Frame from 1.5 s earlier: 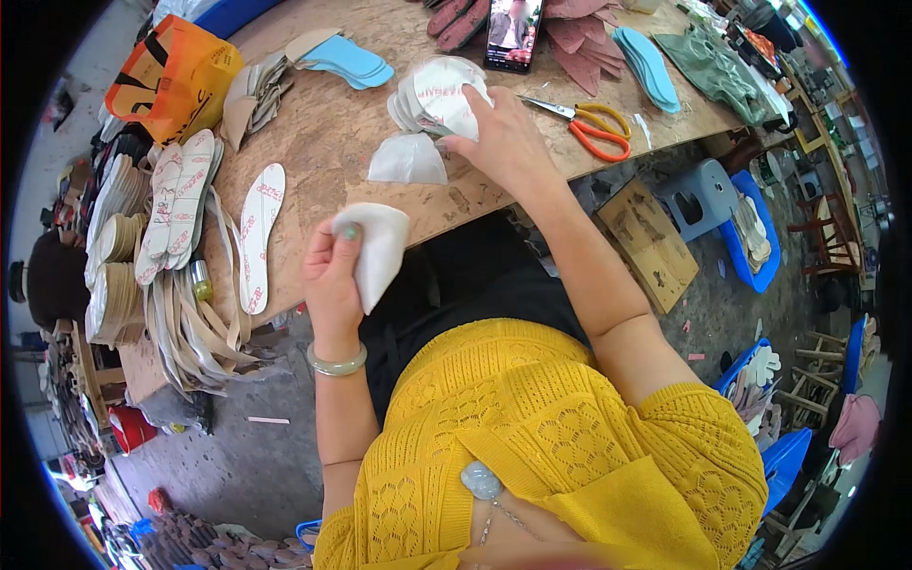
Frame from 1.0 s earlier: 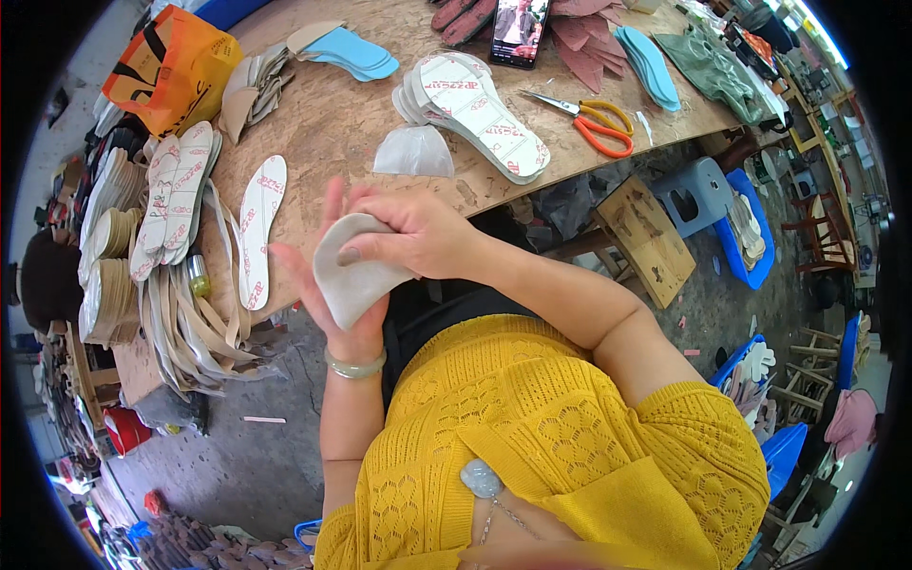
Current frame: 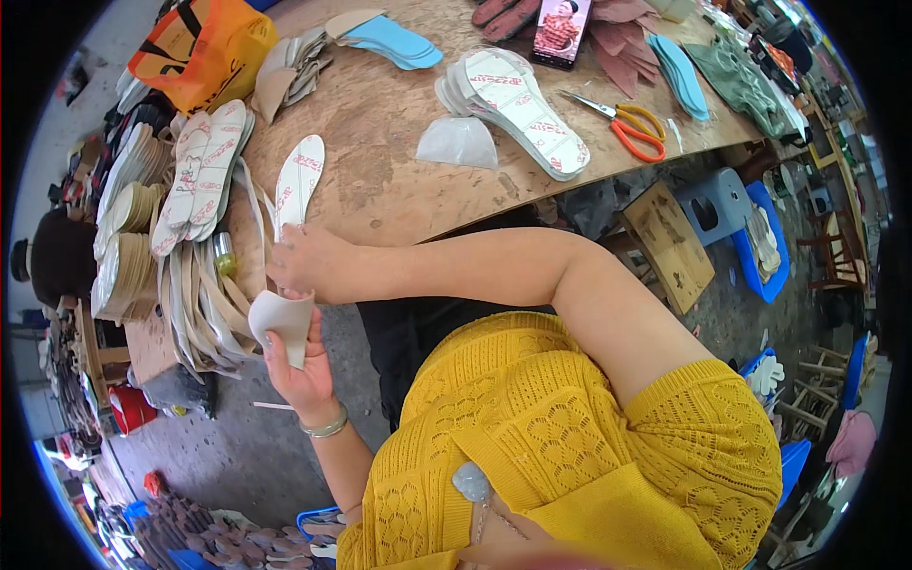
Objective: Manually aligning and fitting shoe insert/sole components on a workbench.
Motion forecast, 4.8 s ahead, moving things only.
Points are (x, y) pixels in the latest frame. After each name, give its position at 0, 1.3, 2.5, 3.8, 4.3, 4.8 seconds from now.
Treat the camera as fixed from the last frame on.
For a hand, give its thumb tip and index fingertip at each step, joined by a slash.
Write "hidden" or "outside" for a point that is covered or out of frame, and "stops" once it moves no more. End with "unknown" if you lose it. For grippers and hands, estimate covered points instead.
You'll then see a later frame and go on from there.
grey-white toe cap piece: (284, 322) (438, 165) (496, 204) (491, 148) (490, 130) (489, 129)
white printed insole with blue back: (295, 192) (517, 166) (515, 136) (541, 197) (534, 195) (530, 193)
left hand: (265, 336)/(268, 300) (406, 180)/(423, 148) (445, 174)/(514, 166) (469, 136)/(500, 101) (471, 144)/(502, 106) unknown
right hand: (297, 288)/(283, 273) (542, 229)/(559, 146) (565, 200)/(500, 122) (544, 273)/(571, 199) (536, 272)/(563, 200) (536, 269)/(560, 196)

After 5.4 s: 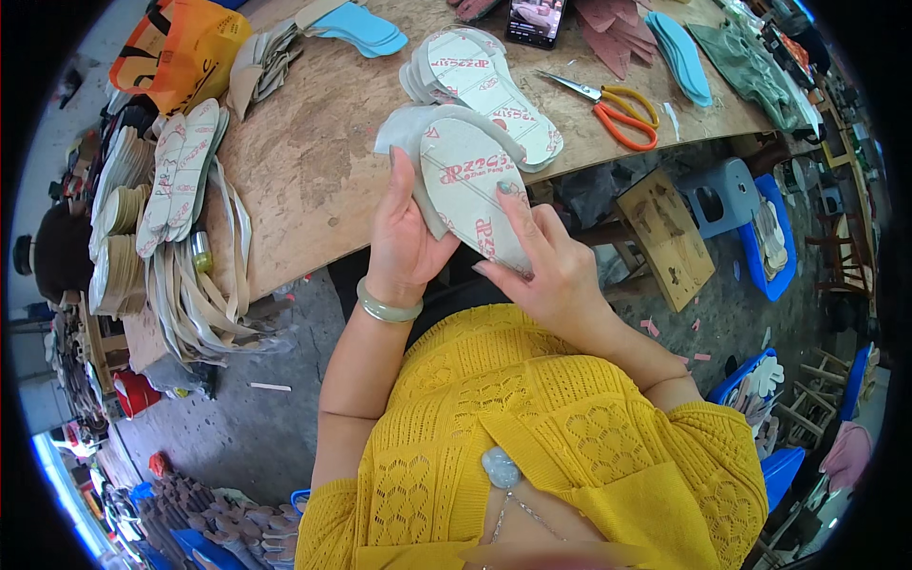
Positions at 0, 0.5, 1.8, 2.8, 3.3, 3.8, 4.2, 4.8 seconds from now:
white printed insole with blue back: (477, 192) (472, 196) (492, 79) (496, 75) (500, 54) hidden hidden hidden
stack of insoles with toe caps: (482, 91) (482, 91) (482, 91) (479, 72) (484, 53) outside outside outside
left hand: (391, 146)/(454, 116) (442, 157)/(457, 125) (439, 187)/(448, 154) (476, 130)/(472, 121) (506, 138)/(493, 103) (407, 187)/(398, 142) (361, 202)/(355, 173) (359, 199)/(353, 171)
right hand: (489, 270)/(505, 191) (493, 269)/(498, 200) (509, 143)/(515, 87) (519, 144)/(524, 88) (520, 158)/(531, 83) outside outside outside

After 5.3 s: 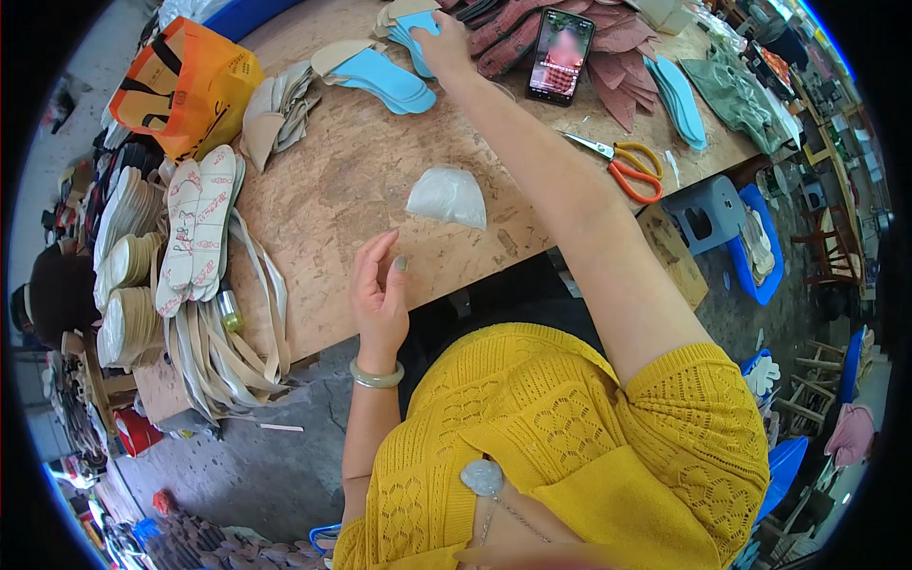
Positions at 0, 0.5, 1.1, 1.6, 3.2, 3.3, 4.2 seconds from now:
grey-white toe cap piece: (447, 198) (447, 198) (435, 222) (505, 223) (491, 216) (491, 216) (492, 227)
left hand: (401, 262)/(395, 235) (406, 259)/(401, 233) (410, 223)/(386, 191) (486, 238)/(501, 202) (462, 228)/(474, 215) (458, 226)/(471, 214) (467, 229)/(483, 217)
right hand: (412, 31)/(433, 13) (474, 138)/(471, 105) (457, 222)/(427, 174) (496, 235)/(495, 231) (490, 246)/(484, 240) (491, 246)/(484, 240) (502, 238)/(497, 265)

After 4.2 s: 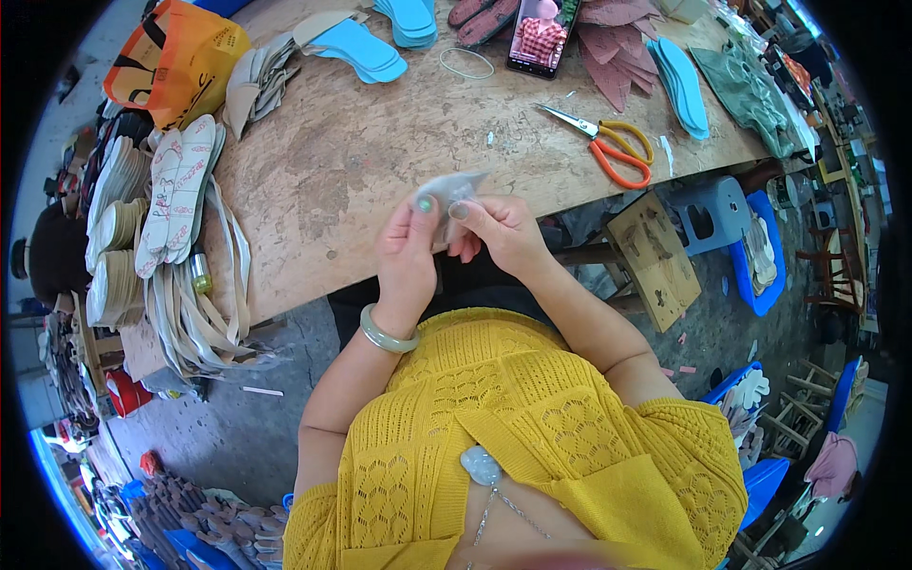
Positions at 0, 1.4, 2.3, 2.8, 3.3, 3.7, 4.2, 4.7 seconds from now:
grey-white toe cap piece: (447, 199) (418, 201) (410, 204) (470, 187) (469, 198) (472, 196) (457, 199) (457, 200)
stack of white printed insoles: (180, 191) (190, 180) (138, 212) (345, 148) (188, 182) (192, 185) (203, 175) (249, 198)
white and blue insole with black handwriting: (161, 198) (169, 184) (121, 218) (319, 152) (173, 190) (180, 187) (187, 177) (236, 199)
left hand: (418, 199)/(438, 188) (177, 197)/(159, 198) (133, 235)/(142, 231) (336, 164)/(341, 168) (181, 201)/(186, 204) (190, 202)/(171, 196) (185, 219)/(160, 191) (221, 241)/(195, 198)
right hand: (456, 211)/(451, 239) (423, 192)/(427, 178) (420, 193)/(426, 184) (481, 178)/(467, 161) (479, 188)/(469, 175) (482, 187)/(473, 175) (468, 195)/(460, 180) (467, 196)/(458, 179)

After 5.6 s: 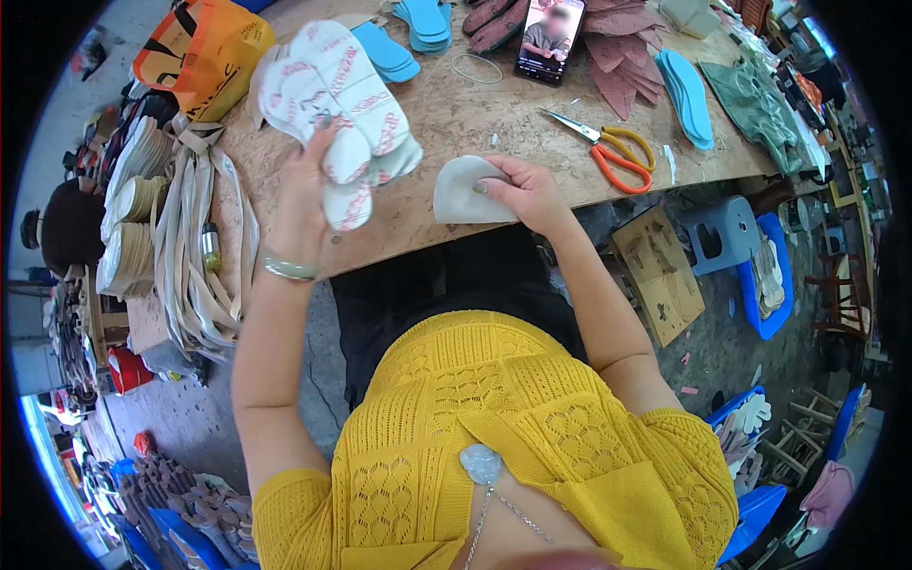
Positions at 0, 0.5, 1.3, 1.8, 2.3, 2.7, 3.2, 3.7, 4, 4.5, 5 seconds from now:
grey-white toe cap piece: (470, 192) (461, 228) (350, 225) (337, 235) (377, 204) (361, 197) (417, 170) (455, 192) (428, 171) (438, 155) (447, 127)
stack of white printed insoles: (339, 114) (356, 141) (349, 132) stops
white and blue insole with black handwriting: (316, 117) (340, 148) (337, 134) (335, 135) (340, 99) (435, 199) (560, 141) (488, 134) (495, 160) (512, 192) (492, 194)
left hand: (330, 130)/(334, 122) (364, 179)/(305, 151) (310, 219)/(335, 193) (285, 235)/(317, 206) (325, 191)/(361, 170) (305, 195)/(340, 166) (385, 152)/(421, 135) (422, 163)/(465, 143) (396, 147)/(433, 121) (401, 134)/(441, 105) (405, 141)/(444, 113)
right hand: (480, 187)/(469, 169) (467, 208)/(446, 172) (342, 218)/(326, 187) (378, 199)/(359, 158) (403, 126)/(386, 101) (497, 267)/(488, 249) (547, 205)/(582, 136) (487, 191)/(494, 117) (512, 232)/(537, 153) (516, 264)/(538, 199) (506, 265)/(521, 200)

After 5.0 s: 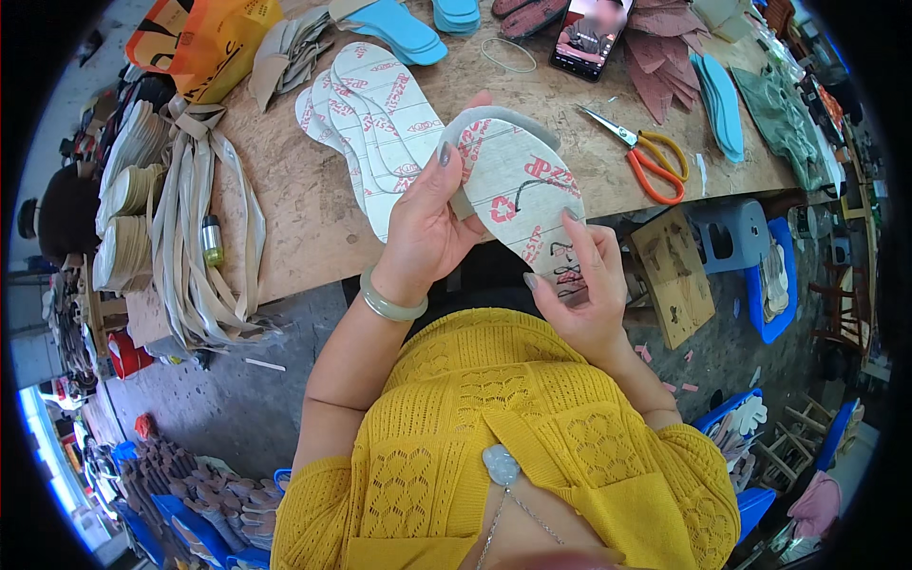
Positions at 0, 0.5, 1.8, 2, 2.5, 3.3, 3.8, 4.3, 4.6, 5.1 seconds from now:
grey-white toe cap piece: (477, 120) (490, 118) (486, 124) (487, 128) (455, 124) (517, 98) stops
white and blue insole with black handwriting: (530, 202) (526, 204) (517, 206) (512, 206) (495, 199) (570, 148) stops
grey and beige toe cap piece: hidden hidden hidden hidden hidden hidden hidden (270, 53) (275, 61) (370, 130)
left hand: (441, 140)/(481, 107) (446, 144)/(482, 107) (451, 147)/(495, 113) (469, 153)/(502, 120) (455, 156)/(451, 116) (386, 185)/(393, 159) (375, 175)/(392, 156) (260, 74)/(248, 66) (227, 82)/(233, 69) (337, 135)/(324, 106)
right hand: (538, 277)/(564, 214) (537, 280)/(562, 214) (534, 277)/(555, 216) (531, 276)/(549, 217) (525, 282)/(533, 222) (412, 154)/(417, 109) (422, 126)/(404, 84) (436, 160)/(428, 123) (418, 135)/(419, 81) (392, 102)/(376, 87)

